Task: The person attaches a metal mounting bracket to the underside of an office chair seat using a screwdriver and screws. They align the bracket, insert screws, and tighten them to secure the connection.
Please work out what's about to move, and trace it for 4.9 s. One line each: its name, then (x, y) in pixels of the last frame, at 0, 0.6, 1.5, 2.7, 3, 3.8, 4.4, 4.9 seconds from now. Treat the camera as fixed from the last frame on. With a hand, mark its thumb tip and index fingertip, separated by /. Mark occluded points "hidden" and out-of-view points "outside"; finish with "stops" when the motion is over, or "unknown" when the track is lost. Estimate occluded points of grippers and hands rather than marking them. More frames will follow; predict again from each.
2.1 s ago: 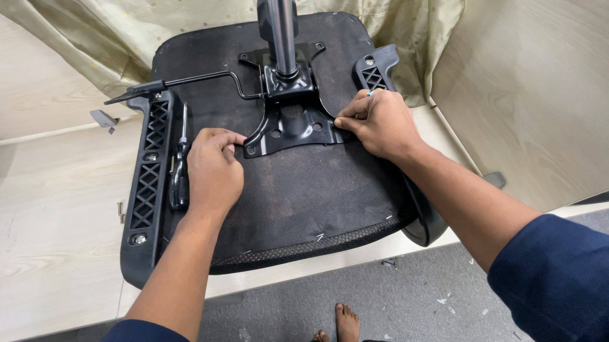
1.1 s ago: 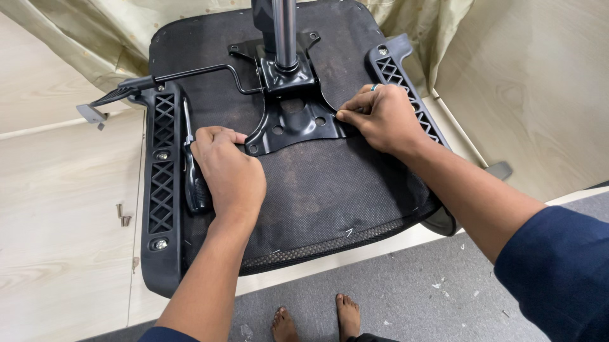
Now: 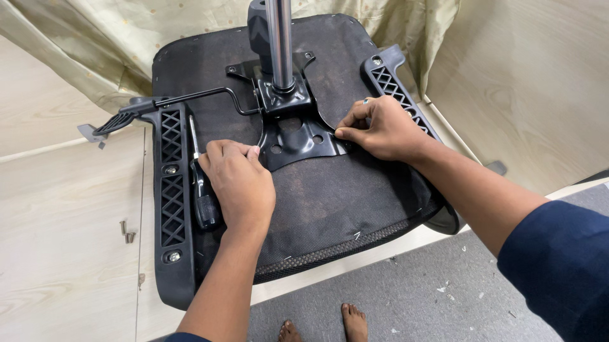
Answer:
left hand: (256, 149)/(253, 157) (255, 150)/(254, 154) (253, 149)/(252, 148) (250, 148)/(250, 148) (250, 150)/(250, 151) (237, 171)/(238, 155) (202, 187)/(199, 160) (206, 183)/(199, 172)
right hand: (338, 135)/(338, 133) (338, 133)/(339, 129) (350, 128)/(342, 127) (347, 135)/(343, 128) (350, 137)/(345, 129) (353, 121)/(341, 115) (280, 164)/(269, 157) (262, 166)/(252, 153)

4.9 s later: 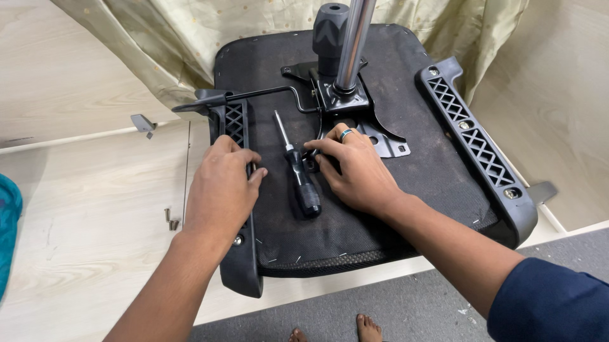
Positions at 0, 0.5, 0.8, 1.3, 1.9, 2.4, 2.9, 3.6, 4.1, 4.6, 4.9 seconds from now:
small silver screw: (253, 168) (277, 164) (294, 161) (324, 155) (321, 156) (315, 157) stops
left hand: (264, 174)/(257, 163) (269, 175)/(261, 174) (283, 170)/(274, 172) (325, 149)/(319, 154) (304, 172)/(300, 161) stops
right hand: (318, 162)/(308, 149) (317, 166)/(309, 148) (314, 173)/(306, 145) (325, 169)/(315, 138) (322, 155)/(318, 144) (316, 165)/(309, 157) (314, 164)/(307, 147) (307, 162)/(310, 153) (308, 164)/(310, 147) (309, 162)/(306, 154) (312, 162)/(308, 148)

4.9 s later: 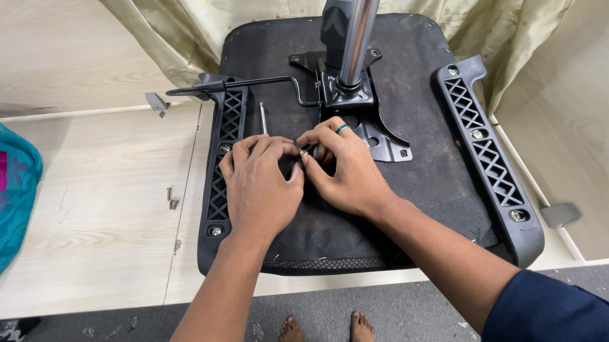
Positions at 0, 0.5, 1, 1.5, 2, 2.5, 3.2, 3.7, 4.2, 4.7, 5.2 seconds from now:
left hand: (300, 167)/(294, 158) (297, 168)/(294, 157) (295, 165)/(295, 157) (294, 165)/(294, 159) (292, 165)/(295, 159) (291, 166)/(294, 161) (288, 163)/(296, 163) (289, 162)/(295, 162) (290, 162)/(297, 163) (294, 163)/(295, 156) (286, 160)/(293, 159)
right hand: (305, 159)/(302, 144) (301, 158)/(303, 151) (299, 159)/(310, 150) (302, 160)/(303, 149) (300, 160)/(310, 151) (301, 161)/(302, 151) (303, 161)/(305, 152) (301, 161)/(311, 151) (302, 161)/(309, 152) (306, 159)/(305, 141) (304, 160)/(311, 153)

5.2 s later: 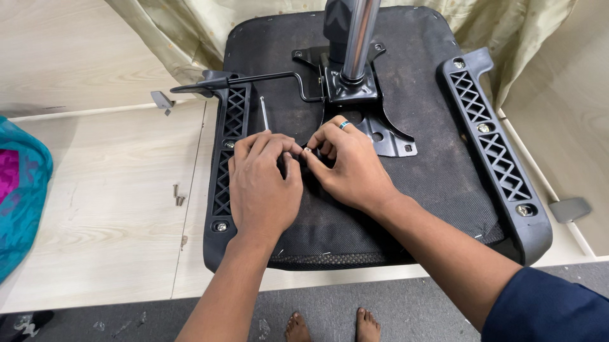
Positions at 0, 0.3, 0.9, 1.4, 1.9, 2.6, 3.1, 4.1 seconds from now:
right hand: (306, 157)/(314, 149) (305, 159)/(313, 150) (308, 160)/(306, 152) (306, 158)/(312, 146) (307, 159)/(307, 149) (306, 158)/(312, 151) (306, 160)/(310, 142) (312, 157)/(312, 136)

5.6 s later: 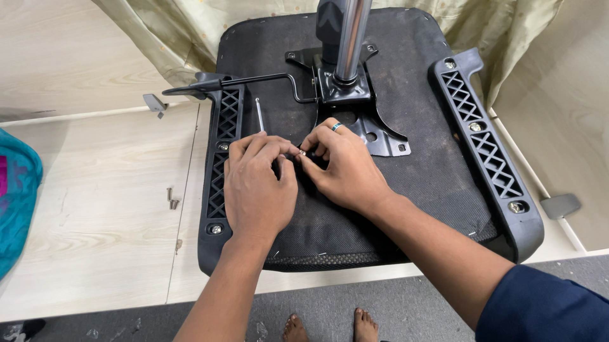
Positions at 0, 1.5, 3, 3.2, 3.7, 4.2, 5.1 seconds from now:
black-handled screwdriver: (261, 123) (261, 123) (261, 123) (265, 153) (276, 167) (335, 98) (325, 77)
left hand: (284, 158)/(294, 157) (284, 160)/(294, 160) (289, 163)/(295, 157) (279, 167)/(288, 153) (264, 146)/(255, 134) (291, 162)/(286, 153) (306, 159)/(301, 158)
right hand: (303, 162)/(307, 150) (303, 162)/(306, 153) (304, 164)/(310, 153) (304, 173)/(304, 133) (305, 196)/(271, 152) (334, 99)/(337, 68) (309, 57)/outside

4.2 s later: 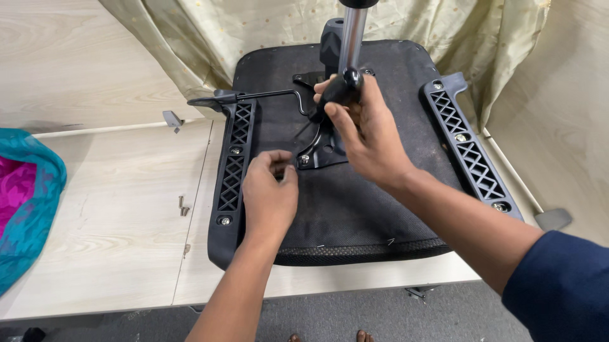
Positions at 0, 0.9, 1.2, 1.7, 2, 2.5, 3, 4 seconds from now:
black-handled screwdriver: (328, 103) (319, 85) (317, 86) (311, 94) (309, 93) (307, 96) (302, 98) (296, 97)
left hand: (292, 163)/(287, 155) (305, 161)/(300, 161) (307, 162)/(301, 162) (305, 162)/(299, 161) stops
right hand: (328, 106)/(330, 80) (307, 70)/(320, 7) (307, 70)/(319, 12) (302, 83)/(308, 18) (309, 82)/(305, 18) (302, 82)/(296, 35) (289, 79)/(283, 33) (290, 80)/(272, 29)

